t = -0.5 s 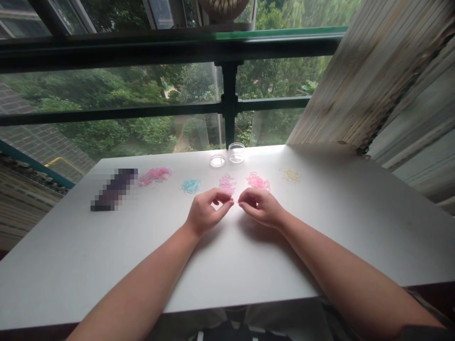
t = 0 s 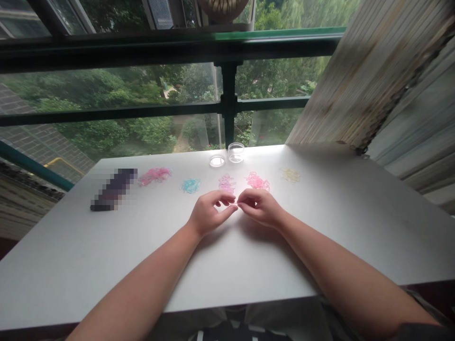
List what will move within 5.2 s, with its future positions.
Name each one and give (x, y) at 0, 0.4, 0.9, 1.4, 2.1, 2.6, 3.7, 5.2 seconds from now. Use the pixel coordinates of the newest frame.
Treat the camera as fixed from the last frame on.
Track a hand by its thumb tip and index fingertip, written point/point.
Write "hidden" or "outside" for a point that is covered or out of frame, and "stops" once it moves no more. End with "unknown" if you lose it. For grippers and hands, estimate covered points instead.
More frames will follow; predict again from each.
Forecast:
left hand: (235, 208)/(235, 200) (235, 207)/(236, 206) (233, 208)/(235, 205) (233, 208)/(234, 207) (233, 210)/(235, 211) (231, 207)/(230, 204) (233, 209)/(230, 209) (228, 207)/(228, 208)

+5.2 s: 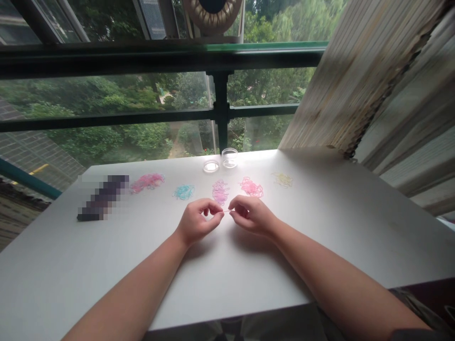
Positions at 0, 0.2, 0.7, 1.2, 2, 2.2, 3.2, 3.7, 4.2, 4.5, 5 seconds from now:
small pink rubber band: (227, 212) (228, 211) (255, 190) (257, 187) hidden hidden hidden hidden hidden hidden hidden
small yellow rubber band: hidden hidden hidden hidden hidden hidden (150, 191) (183, 185) (224, 204) (229, 210) (229, 209)
left hand: (222, 214)/(221, 215) (221, 214)/(222, 215) (220, 213)/(220, 214) (218, 211)/(218, 212) (172, 204)/(169, 201) (158, 205)/(148, 199) (151, 195)/(151, 195) (180, 186)/(182, 186) (222, 206)/(224, 207) (226, 211)/(227, 211) (226, 213)/(226, 211)
right hand: (235, 215)/(232, 214) (236, 215)/(232, 215) (261, 193)/(256, 195) (266, 190)/(257, 187) (233, 227)/(236, 231) (233, 226)/(236, 231) (232, 222)/(234, 225) (231, 224)/(233, 227) (231, 216)/(231, 218) (231, 215)/(231, 215) (234, 213)/(234, 214)

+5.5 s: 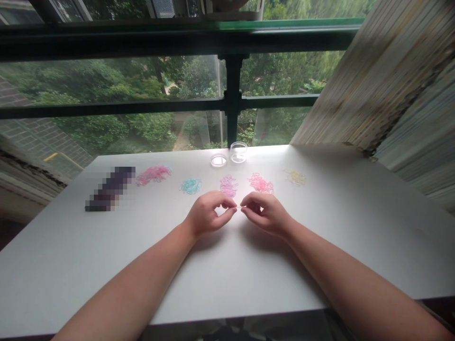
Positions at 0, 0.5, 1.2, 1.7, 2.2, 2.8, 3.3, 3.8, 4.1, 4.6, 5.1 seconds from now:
small yellow rubber band: (239, 207) (239, 207) (239, 209) (239, 209) (242, 207) (293, 176) (298, 176) hidden hidden hidden hidden
left hand: (234, 210)/(236, 211) (234, 208)/(236, 210) (235, 211)/(236, 210) (234, 209)/(235, 211) (235, 209)/(235, 210) (230, 208)/(231, 211) (230, 208)/(230, 210) (230, 207)/(229, 210) (229, 206)/(228, 208) (178, 191)/(177, 189) (148, 187)/(138, 176)
right hand: (244, 211)/(244, 212) (246, 211)/(245, 212) (246, 211)/(246, 212) (246, 212)/(246, 213) (248, 209)/(249, 210) (298, 178)/(295, 178) (304, 178)/(299, 177) (308, 172)/(301, 172) (281, 173)/(292, 187) (261, 192)/(270, 197) (261, 205)/(279, 205)

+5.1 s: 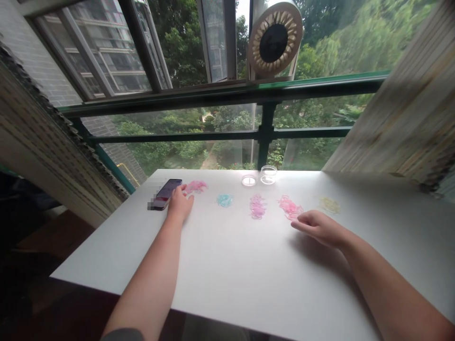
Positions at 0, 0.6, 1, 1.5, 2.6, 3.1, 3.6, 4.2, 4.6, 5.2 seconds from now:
small blue rubber band: hidden hidden hidden (201, 195) (262, 217) (259, 218) (265, 214) (262, 217) stops
left hand: (191, 196)/(185, 186) (202, 199)/(201, 193) (200, 198)/(197, 192) (200, 198)/(201, 196) (264, 220)/(262, 220) (258, 220)/(255, 221) (264, 213)/(260, 213) (257, 218)/(259, 216) (260, 221)/(259, 221) (260, 221)/(259, 221)
right hand: (291, 226)/(311, 229) (288, 227)/(308, 229) (287, 225)/(308, 229) (288, 226)/(307, 229) (260, 240)/(263, 244) (260, 229)/(260, 225) (266, 219)/(267, 218) (268, 221)/(268, 223) stops

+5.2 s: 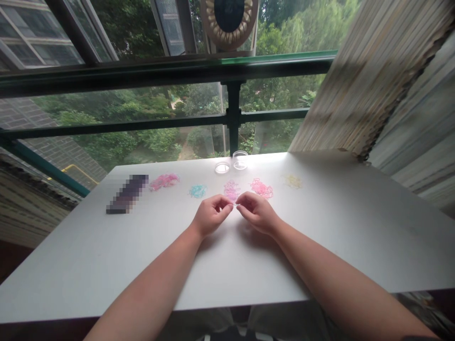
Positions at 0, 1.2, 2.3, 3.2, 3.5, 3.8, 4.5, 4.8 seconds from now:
small blue rubber band: (235, 206) (234, 205) (199, 190) hidden hidden hidden hidden hidden
left hand: (232, 207)/(232, 208) (232, 207)/(232, 206) (197, 192)/(198, 190) (186, 189)/(193, 182) (187, 190)/(191, 183) (202, 196)/(195, 184) (199, 197)/(199, 182) (184, 192)/(188, 180)
right hand: (239, 209)/(238, 207) (241, 208)/(240, 208) (238, 210)/(239, 212) (238, 213)/(239, 215) (236, 221)/(238, 225) stops

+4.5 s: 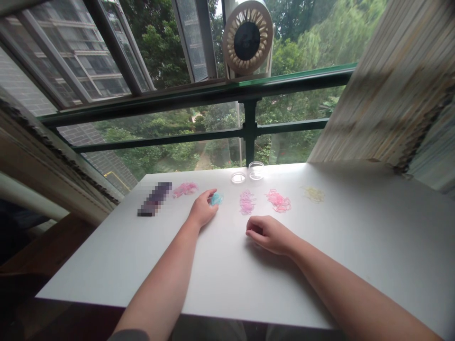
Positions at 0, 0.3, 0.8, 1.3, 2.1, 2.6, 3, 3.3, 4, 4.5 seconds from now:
small pastel rubber band: hidden hidden hidden hidden hidden hidden hidden hidden (196, 186) (221, 198)
left hand: (216, 205)/(217, 191) (203, 199)/(206, 188) (198, 200)/(200, 192) (205, 201)/(206, 196) (206, 205)/(206, 202) (205, 203)/(206, 199) (194, 198)/(193, 193) (196, 191)/(196, 187) (195, 187)/(195, 188) (221, 194)/(219, 196)

